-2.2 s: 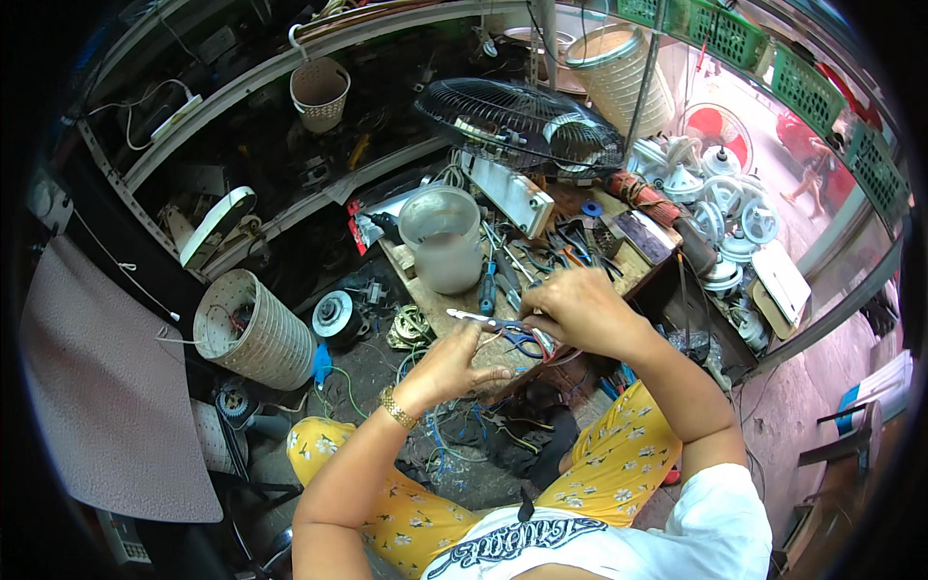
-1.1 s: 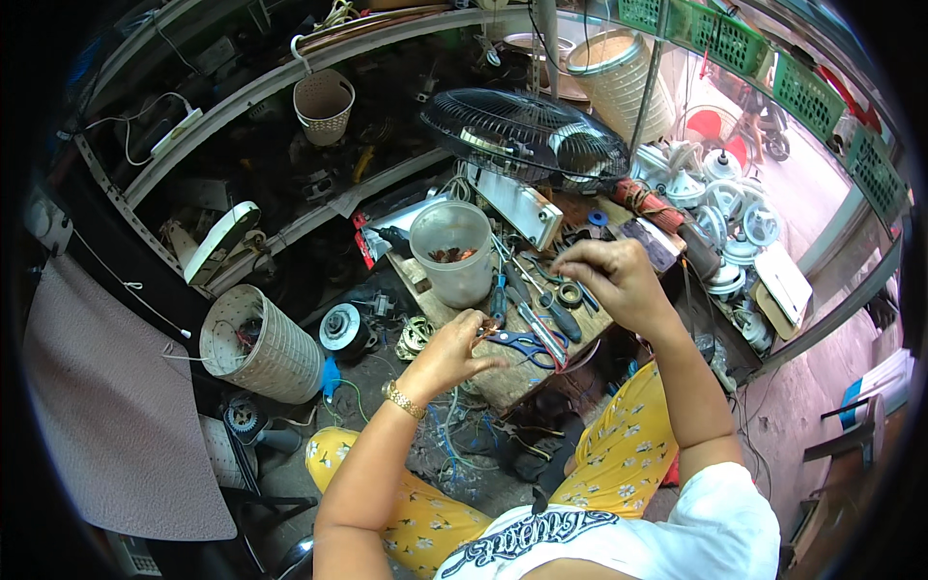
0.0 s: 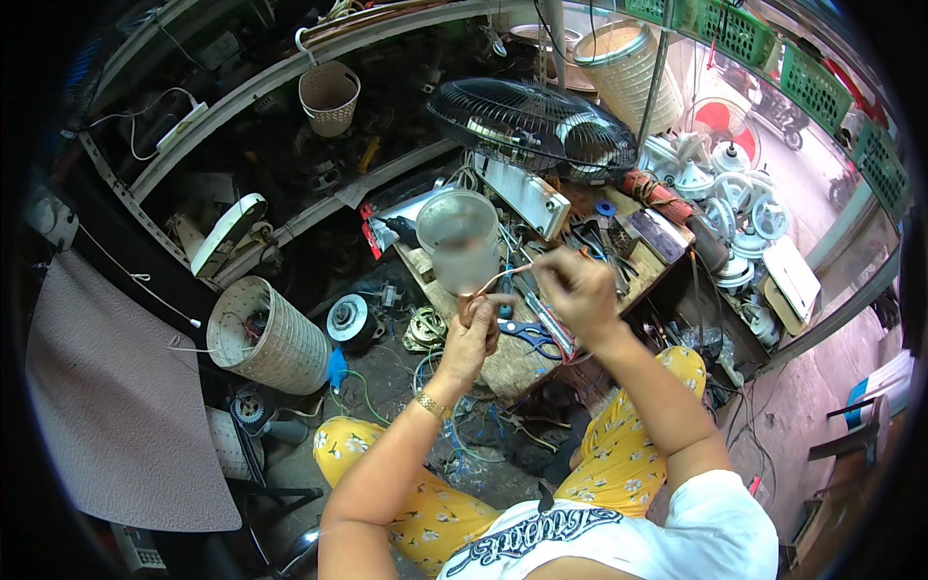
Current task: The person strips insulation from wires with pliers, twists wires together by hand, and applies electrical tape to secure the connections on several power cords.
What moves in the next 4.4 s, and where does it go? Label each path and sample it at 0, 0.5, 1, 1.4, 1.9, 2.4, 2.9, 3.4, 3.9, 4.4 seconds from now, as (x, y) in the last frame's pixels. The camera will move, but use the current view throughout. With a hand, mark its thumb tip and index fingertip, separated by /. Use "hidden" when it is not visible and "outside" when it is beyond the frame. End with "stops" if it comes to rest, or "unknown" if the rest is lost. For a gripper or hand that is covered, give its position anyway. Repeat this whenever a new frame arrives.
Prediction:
bare copper wire bundle: (474, 300) (411, 300) (479, 311) (505, 351) (472, 316) (502, 313) (498, 325) (499, 316) (501, 304) (501, 331)
left hand: (500, 313)/(511, 304) (419, 287)/(437, 301) (501, 335)/(495, 328) (513, 384)/(513, 367) (488, 336)/(487, 328) (507, 336)/(503, 318) (491, 325)/(491, 326) (488, 319)/(491, 314) (489, 313)/(493, 305) (499, 324)/(507, 339)
right hand: (533, 272)/(538, 269) (490, 333)/(485, 324) (557, 303)/(551, 297) (528, 329)/(519, 320) (513, 342)/(513, 335) (506, 295)/(508, 294) (507, 322)/(507, 314) (512, 309)/(515, 305) (505, 308)/(499, 326) (526, 327)/(497, 311)

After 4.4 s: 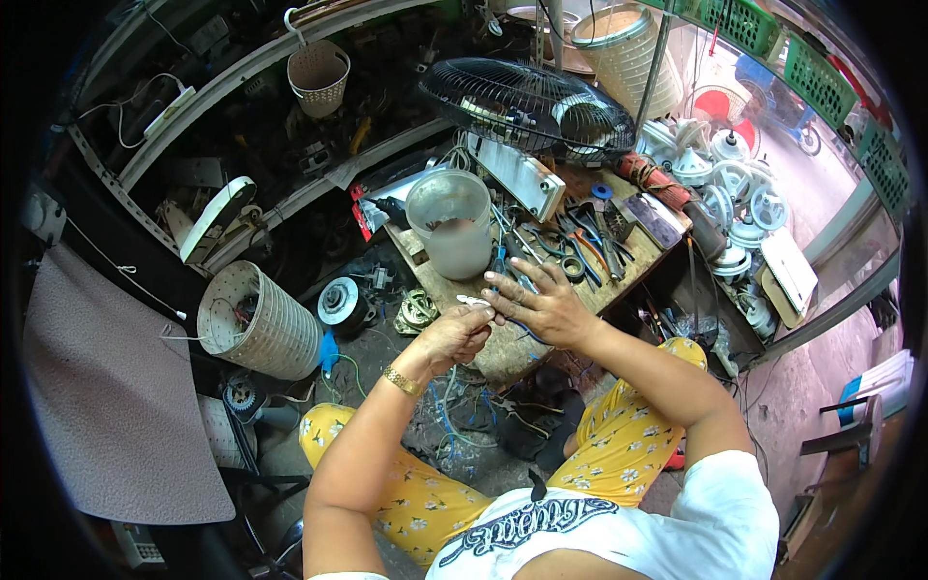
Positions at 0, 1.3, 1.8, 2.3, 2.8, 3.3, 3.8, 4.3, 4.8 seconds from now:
bare copper wire bundle: (493, 315) (524, 360) (498, 324) (476, 154) (632, 253) (603, 213) (464, 196) hidden hidden
green insulated wire: (362, 391) (362, 391) (362, 391) (362, 391) (362, 391) hidden hidden hidden (446, 379)
left hand: (491, 308)/(500, 323) (520, 362)/(521, 384) (475, 335)/(484, 324) (450, 158)/(462, 151) (577, 237)/(605, 225) (467, 353)/(473, 320) (427, 354)/(424, 345) (430, 407)/(417, 396) (439, 394)/(434, 381)
right hand: (519, 311)/(489, 295) (547, 365)/(533, 349) (503, 312)/(508, 323) (496, 138)/(492, 174) (655, 225)/(652, 280) (616, 209)/(601, 208) (477, 178)/(485, 176) (558, 390)/(556, 385) (508, 425)/(504, 415)

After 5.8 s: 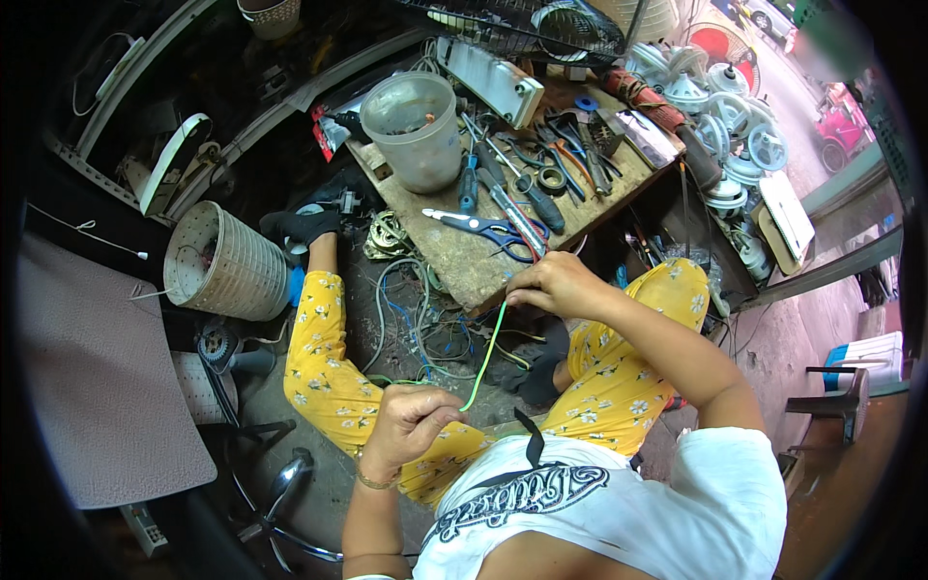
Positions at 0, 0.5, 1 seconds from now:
green insulated wire: (483, 365) (462, 359) (472, 306)
left hand: (435, 397)/(438, 402) (376, 323)/(380, 331) (388, 339)/(389, 338)
right hand: (518, 296)/(519, 293) (567, 370)/(545, 371) (572, 269)/(560, 267)

